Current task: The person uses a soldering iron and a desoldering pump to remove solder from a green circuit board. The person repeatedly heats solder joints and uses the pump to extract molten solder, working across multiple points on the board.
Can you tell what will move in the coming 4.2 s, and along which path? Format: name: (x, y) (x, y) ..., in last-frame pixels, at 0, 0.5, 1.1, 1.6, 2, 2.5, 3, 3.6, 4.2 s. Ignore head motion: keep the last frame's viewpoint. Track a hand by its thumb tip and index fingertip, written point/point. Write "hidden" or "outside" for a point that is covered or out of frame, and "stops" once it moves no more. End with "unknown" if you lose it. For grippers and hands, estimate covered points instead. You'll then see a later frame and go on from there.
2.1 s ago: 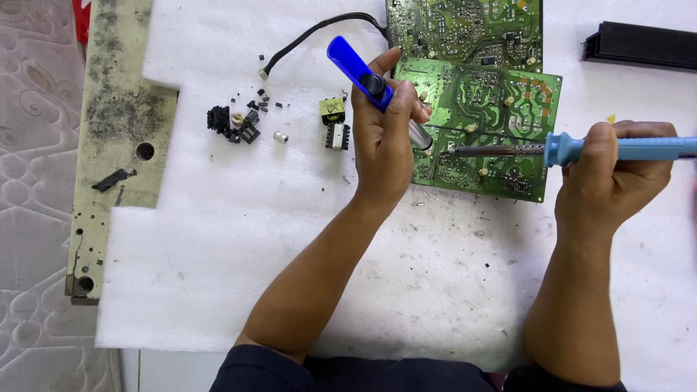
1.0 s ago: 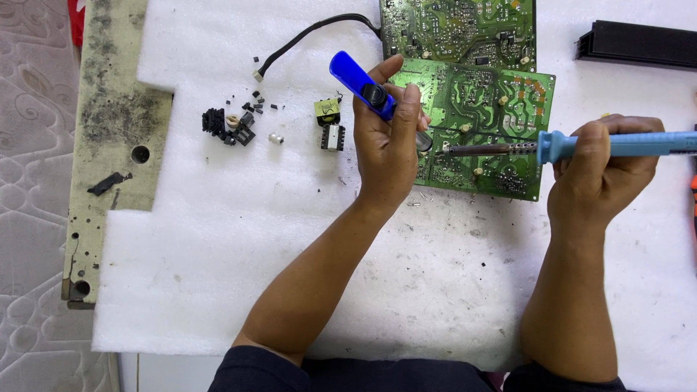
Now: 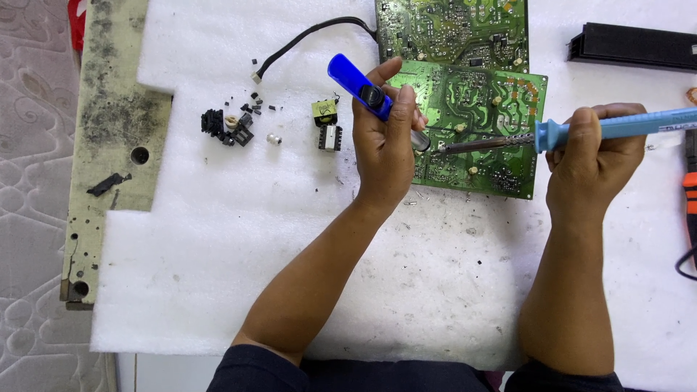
left hand: (406, 94)/(399, 65) (406, 95)/(400, 67) (406, 95)/(402, 66) (407, 93)/(403, 66) (407, 92)/(403, 64) (407, 93)/(403, 65) (406, 94)/(402, 67) (409, 94)/(403, 67) (416, 97)/(413, 71)
right hand: (586, 108)/(591, 121) (584, 106)/(588, 121) (584, 115)/(586, 130) (576, 112)/(585, 121) (578, 106)/(586, 122) (572, 118)/(580, 127) (578, 110)/(582, 125) (576, 109)/(582, 125) (586, 109)/(579, 127)

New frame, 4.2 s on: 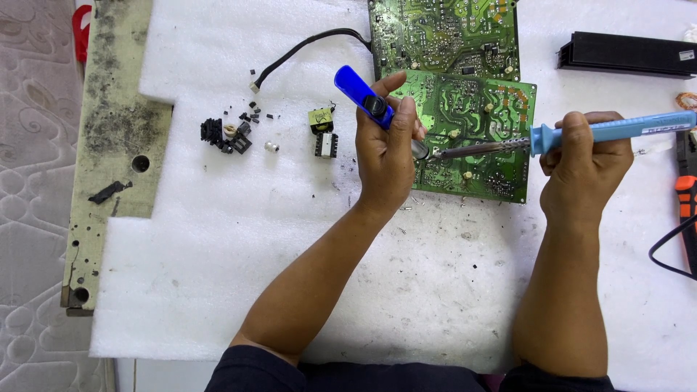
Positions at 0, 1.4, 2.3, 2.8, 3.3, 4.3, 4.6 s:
blue and silver desoldering pump: (384, 115) (311, 112) (338, 99) (337, 110) (343, 109) (348, 109) (358, 107)
left hand: (407, 105)/(403, 79) (289, 80)/(295, 53) (308, 76)/(357, 67) (302, 78)/(350, 89) (312, 81)/(359, 89) (322, 84)/(367, 93) (344, 87)/(381, 93)
right hand: (574, 114)/(568, 131) (594, 104)/(578, 122) (588, 109)/(570, 129) (579, 107)/(563, 128) (579, 108)/(563, 129) (577, 107)/(560, 130) (573, 106)/(564, 127)

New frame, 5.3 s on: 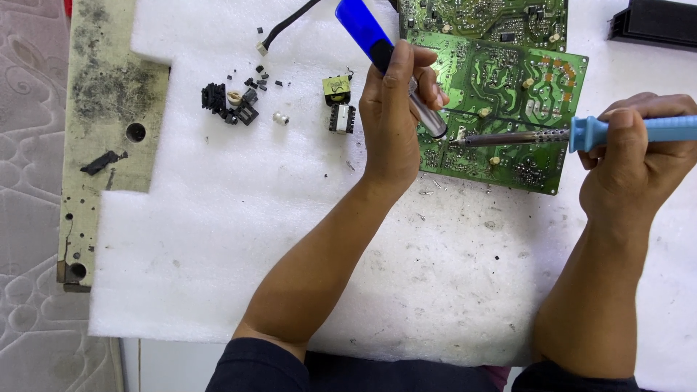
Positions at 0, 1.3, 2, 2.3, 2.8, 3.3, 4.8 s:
light blue soldering iron: (591, 134) (621, 120) (604, 121) (598, 118) (594, 119) (597, 126) (601, 119)
blue and silver desoldering pump: (394, 71) (425, 77) (321, 86) (333, 73) (342, 73) (362, 64) (409, 73)
left hand: (403, 56)/(430, 61) (455, 78)/(458, 67) (247, 43)/(348, 117) (313, 42)/(343, 22) (315, 43)/(358, 38) (385, 54)/(384, 34) (431, 79)/(453, 60)
right hand: (625, 103)/(624, 118) (666, 92)/(647, 110) (646, 86)/(621, 112) (635, 84)/(614, 110) (631, 85)/(610, 111) (634, 96)/(615, 117) (638, 86)/(613, 113)

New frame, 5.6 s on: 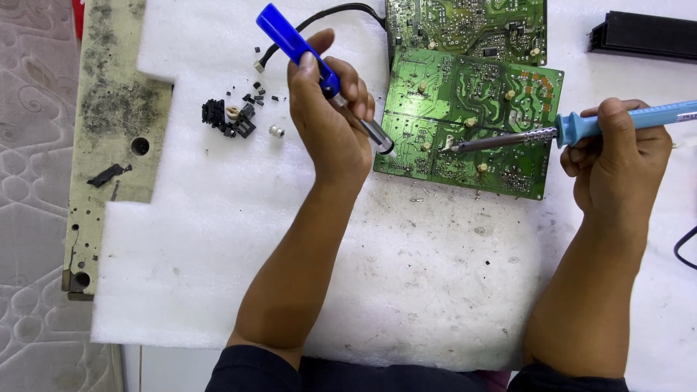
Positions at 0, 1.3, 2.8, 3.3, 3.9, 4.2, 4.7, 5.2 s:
light blue soldering iron: (577, 128) (573, 129) (567, 147) (581, 140) (618, 129) (581, 137) stops
blue and silver desoldering pump: (331, 89) (365, 88) (390, 95) (402, 96) (404, 120) (323, 85) (363, 78) (361, 78)
left hand: (310, 62)/(334, 40) (393, 80)/(383, 54) (408, 90)/(400, 53) (420, 95)/(417, 57) (372, 120)/(433, 134) (298, 50)/(342, 38) (384, 73)/(387, 44) (382, 73)/(384, 43)
right hand: (608, 96)/(590, 119) (601, 99)/(585, 123) (587, 116)/(595, 140) (609, 109)/(606, 134) (662, 104)/(635, 125) (610, 105)/(596, 131) (602, 105)/(593, 129) (603, 106)/(593, 130)

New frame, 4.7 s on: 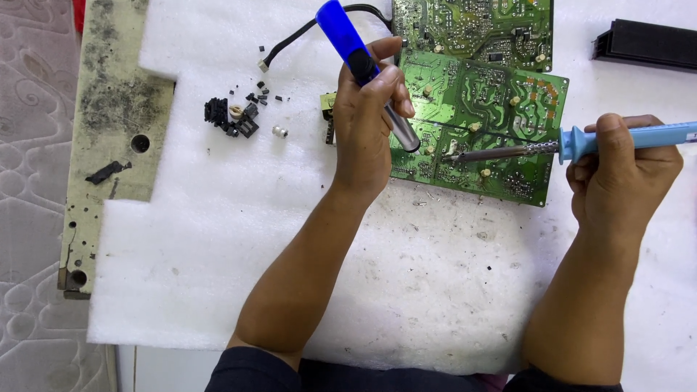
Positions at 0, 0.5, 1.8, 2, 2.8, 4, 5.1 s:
light blue soldering iron: (580, 144) (581, 144) (574, 149) (572, 150) (571, 157) (593, 151) (579, 153)
blue and silver desoldering pump: (371, 81) (369, 81) (343, 62) (369, 96) (382, 105) (316, 100) (372, 110)
left hand: (393, 76)/(396, 47) (391, 76)/(393, 46) (360, 38)/outside (383, 82)/(380, 47) (401, 104)/(395, 63) (325, 95)/(318, 52) (387, 106)/(382, 67)
right hand: (608, 113)/(599, 137) (609, 115)/(598, 138) (591, 120)/(601, 142) (588, 122)/(598, 146) (592, 128)/(604, 148) (629, 122)/(629, 150) (612, 122)/(610, 151)

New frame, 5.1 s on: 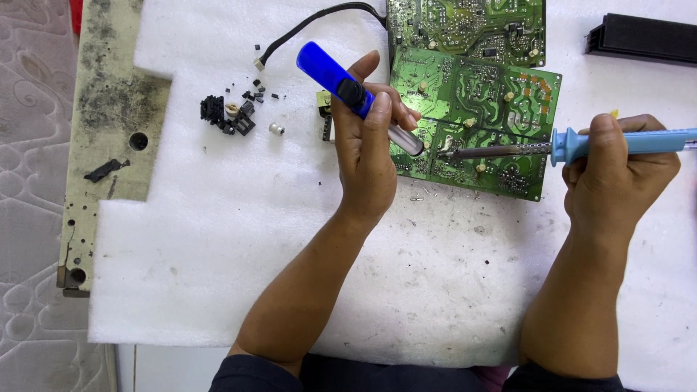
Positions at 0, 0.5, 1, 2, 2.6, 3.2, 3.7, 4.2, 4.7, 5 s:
light blue soldering iron: (573, 146) (570, 147) (560, 158) (608, 141) (577, 143) (588, 116) (486, 134) (489, 142) (515, 148) (597, 124)
blue and silver desoldering pump: (366, 105) (371, 105) (379, 107) (390, 114) (308, 103) (319, 105) (354, 125) (355, 126) (342, 115) (343, 118)
left hand: (381, 100)/(375, 61) (388, 101)/(382, 63) (397, 104)/(391, 67) (417, 116)/(421, 82) (285, 79)/(289, 38) (277, 81)/(301, 61) (307, 106)/(327, 84) (313, 104)/(330, 85) (312, 90)/(327, 84) (317, 88)/(333, 82)
right hand: (604, 115)/(603, 143) (600, 116)/(602, 144) (581, 131)/(592, 150) (648, 121)/(634, 142) (610, 115)/(610, 141) (608, 128)/(619, 106) (447, 171)/(475, 151) (453, 168)/(476, 165) (501, 171)/(508, 163) (628, 151)/(635, 109)

